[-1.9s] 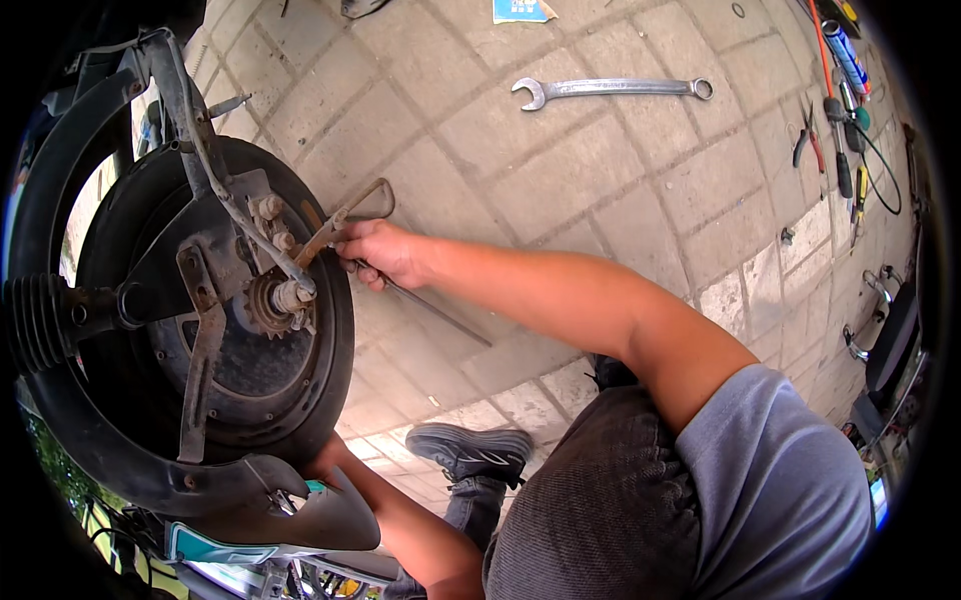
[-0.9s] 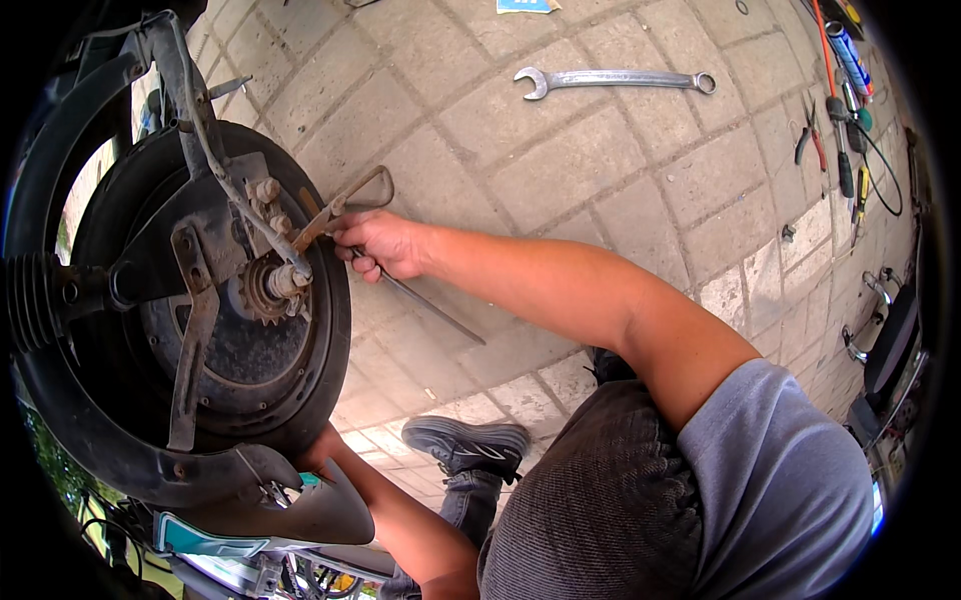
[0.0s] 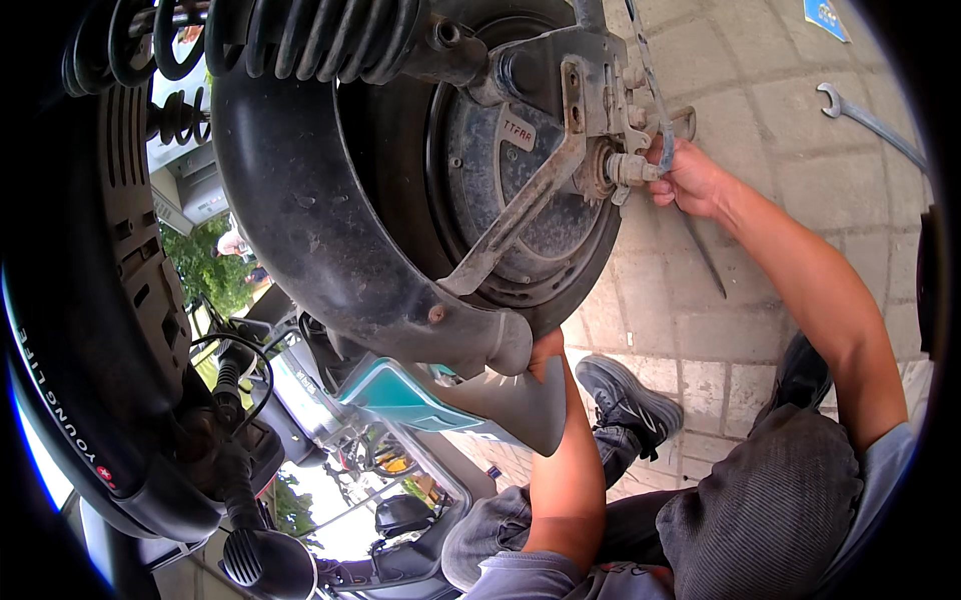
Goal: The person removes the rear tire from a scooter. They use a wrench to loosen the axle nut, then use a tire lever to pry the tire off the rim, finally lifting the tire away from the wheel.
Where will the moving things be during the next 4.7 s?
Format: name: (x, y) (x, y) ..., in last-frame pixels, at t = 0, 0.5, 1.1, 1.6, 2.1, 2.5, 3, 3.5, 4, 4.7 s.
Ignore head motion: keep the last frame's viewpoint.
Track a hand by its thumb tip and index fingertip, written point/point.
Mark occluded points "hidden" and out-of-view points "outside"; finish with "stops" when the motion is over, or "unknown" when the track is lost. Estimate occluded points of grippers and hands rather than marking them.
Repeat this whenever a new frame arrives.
scooter rear wheel with black tire: hidden hidden hidden hidden (532, 151) (518, 143) (503, 181) (503, 181) (483, 178) (466, 176)
thin dark metal rod: (697, 240) (698, 249) (686, 254) (691, 255) (690, 257) (695, 249) (746, 288) (734, 316) (734, 316) hidden
right hand: (639, 156)/(627, 152) (638, 158)/(631, 156) (626, 162)/(612, 159) (630, 160)/(616, 150) (631, 161)/(617, 154) (637, 157)/(631, 156) (697, 198)/(709, 176) (635, 100)/(675, 158) (726, 88)/(725, 130) (731, 209)/(709, 224)

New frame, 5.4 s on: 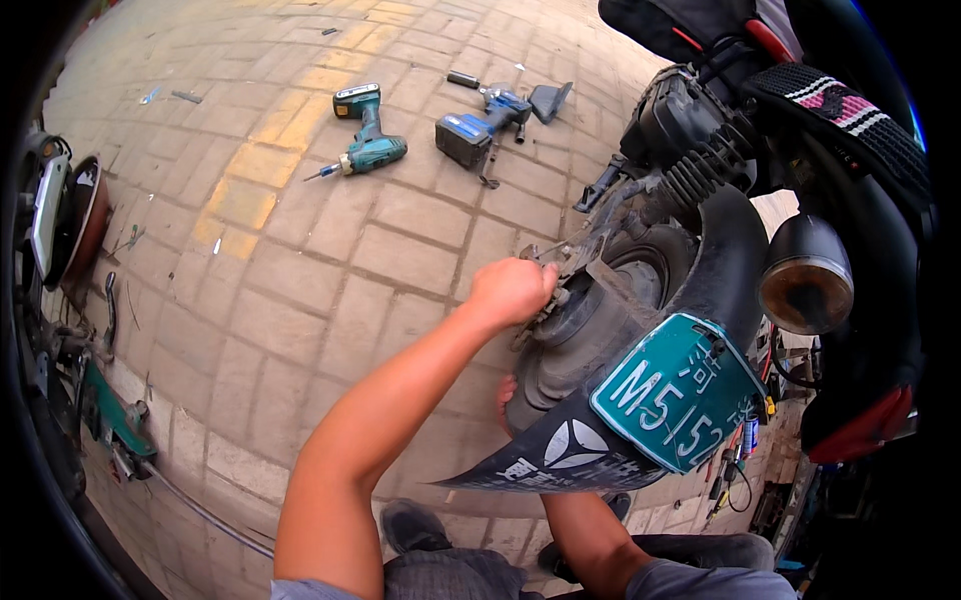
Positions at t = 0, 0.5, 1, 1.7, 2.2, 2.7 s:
scooter rear wheel with black tire: (593, 330) (596, 331) (592, 336) (580, 351) (577, 346) (575, 342)
left hand: (555, 267)/(526, 293) (550, 277)/(525, 303) (556, 272)/(528, 297) (542, 287)/(514, 307) (526, 296)/(505, 321) (513, 316)/(497, 339)
right hand: (549, 382)/(520, 372) (545, 383)/(517, 374) (537, 384)/(510, 373) (523, 400)/(496, 397) (528, 415)/(499, 412) (532, 417)/(502, 413)

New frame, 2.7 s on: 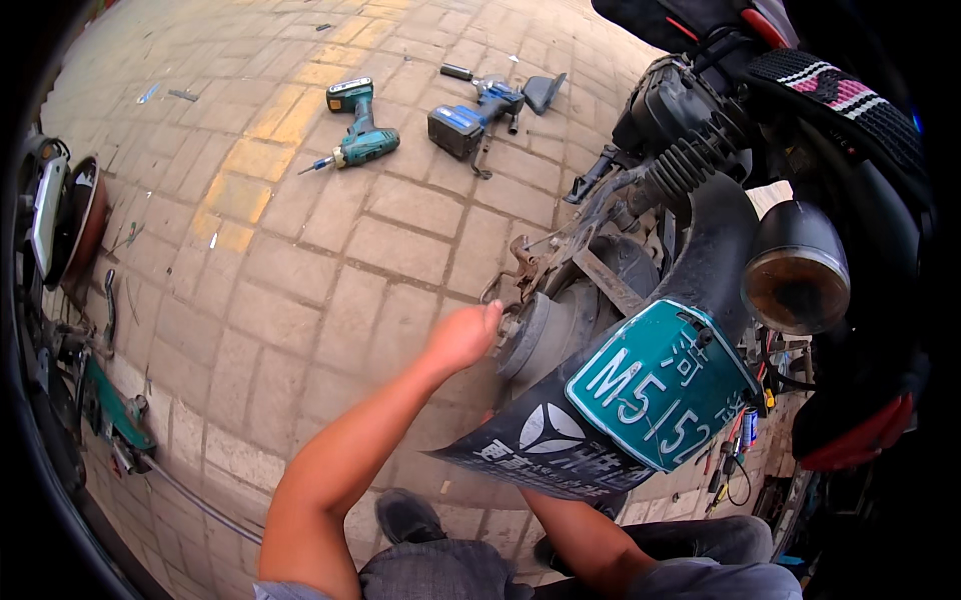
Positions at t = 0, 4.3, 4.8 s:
scooter rear wheel with black tire: (563, 330) (658, 438) (700, 417)
black electric scooter: (758, 187) (542, 126) (514, 115)
right hand: (525, 407)/(495, 403) (705, 429)/(688, 445) (729, 390)/(703, 402)

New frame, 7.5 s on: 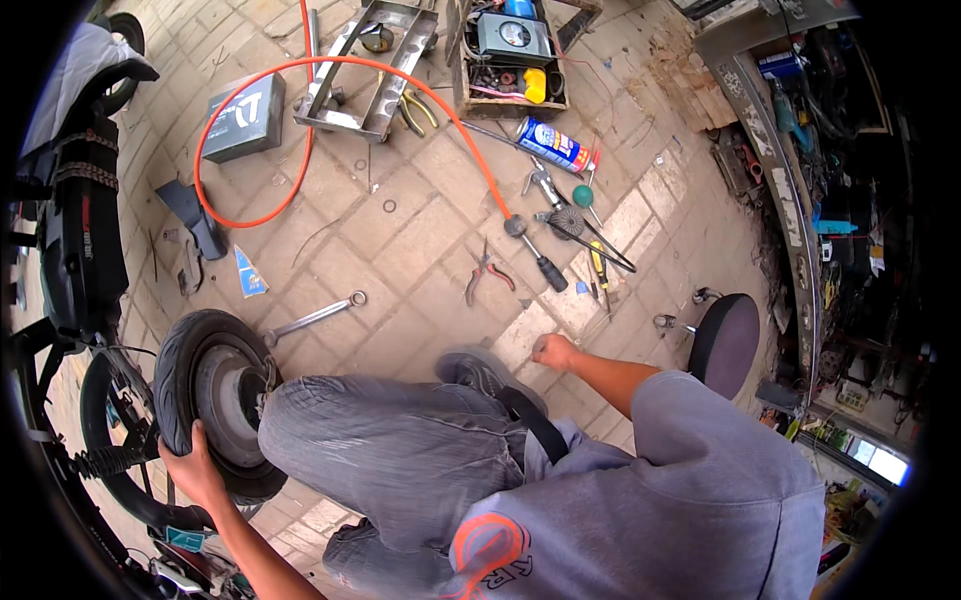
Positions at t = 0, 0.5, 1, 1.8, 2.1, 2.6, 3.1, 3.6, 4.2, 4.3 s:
long steel tire lever: (493, 135) (493, 135) (488, 125) (525, 93) (274, 298) (246, 378) (253, 395) (257, 425) (200, 465) (198, 466)
left hand: (191, 422)/(158, 434) (182, 417)/(150, 426) (190, 420)/(159, 430) (193, 412)/(158, 419) (198, 423)/(157, 411) (214, 425)/(166, 410) (223, 430)/(191, 428) (222, 437)/(195, 434) (234, 440)/(212, 441) (236, 439)/(213, 440)
right hand: (529, 357)/(533, 350) (495, 320)/(491, 302) (514, 139)/(512, 132) (543, 107)/(546, 99) (404, 376)/(366, 343) (350, 406)/(322, 378) (344, 403)/(309, 385) (328, 427)/(297, 422) (194, 514)/(194, 500) (185, 516)/(185, 502)

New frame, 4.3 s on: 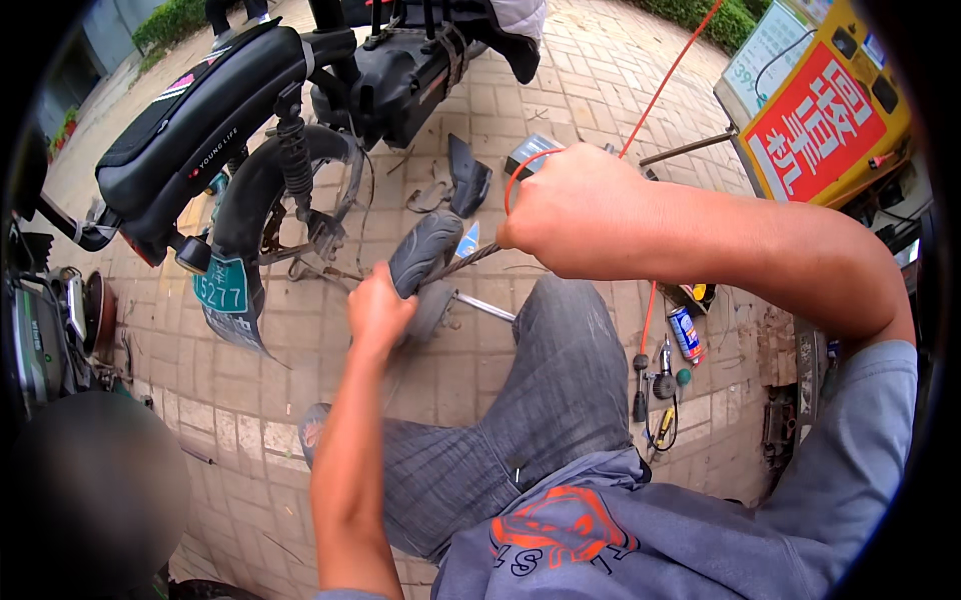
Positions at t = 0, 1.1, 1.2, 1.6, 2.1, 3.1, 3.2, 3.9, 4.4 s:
scooter rear wheel with black tire: (420, 285) (423, 286) (424, 280) (437, 277) (435, 269) (413, 266) (418, 264) (417, 264) (417, 274)
long steel tire lever: (480, 253) (497, 289) (505, 305) (466, 262) (519, 328) (482, 298) (486, 296) (564, 247) (564, 247)
left hand: (409, 297)/(386, 279) (427, 304)/(402, 284) (425, 303)/(401, 284) (437, 305)/(416, 288) (433, 300)/(411, 280) (401, 288)/(371, 265) (404, 288)/(373, 263) (412, 304)/(376, 289) (404, 299)/(375, 288)
right hand: (562, 236)/(549, 237) (590, 293)/(562, 278) (595, 337)/(568, 312) (520, 228)/(523, 223) (595, 375)/(566, 345) (557, 345)/(538, 320) (560, 341)/(544, 319) (414, 284)/(381, 266) (409, 285)/(384, 272)

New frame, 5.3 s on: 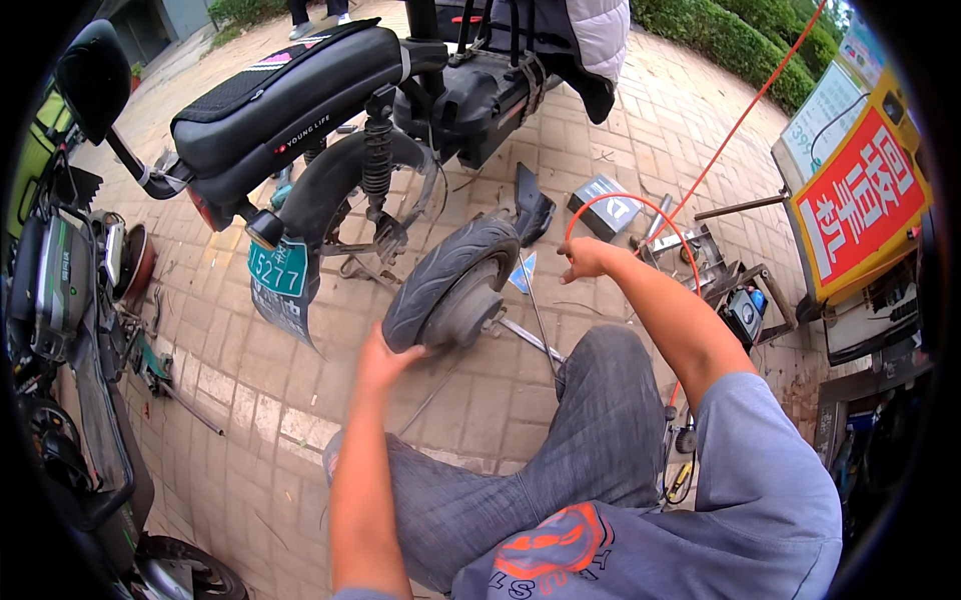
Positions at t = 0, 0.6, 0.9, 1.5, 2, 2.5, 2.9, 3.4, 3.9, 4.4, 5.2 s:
scooter rear wheel with black tire: (453, 289) (454, 290) (446, 292) (450, 287) (454, 285) (437, 289) (437, 286) (432, 286) (432, 284) (423, 281) (424, 280)
long steel tire lever: (538, 318) (545, 329) (563, 296) (547, 272) (514, 259) (508, 301) (516, 281) (503, 278) (466, 314) (423, 313) (402, 311)
left hand: (425, 351)/(392, 319) (430, 292)/(397, 262) (422, 289)/(394, 279) (425, 274)/(396, 263) (431, 274)/(402, 265) (407, 303)/(370, 270) (404, 361)/(380, 328) (393, 349)/(376, 329) (397, 342)/(372, 323) (400, 339)/(356, 319) (399, 336)/(336, 298)
right hand: (565, 285)/(561, 252) (536, 321)/(550, 324) (561, 302)/(557, 305) (573, 285)/(564, 276) (539, 271)/(538, 268) (557, 337)/(554, 323) (571, 315)/(571, 313) (549, 319)/(565, 325) (482, 379)/(495, 380) (414, 381)/(430, 378) (431, 364)/(442, 366)

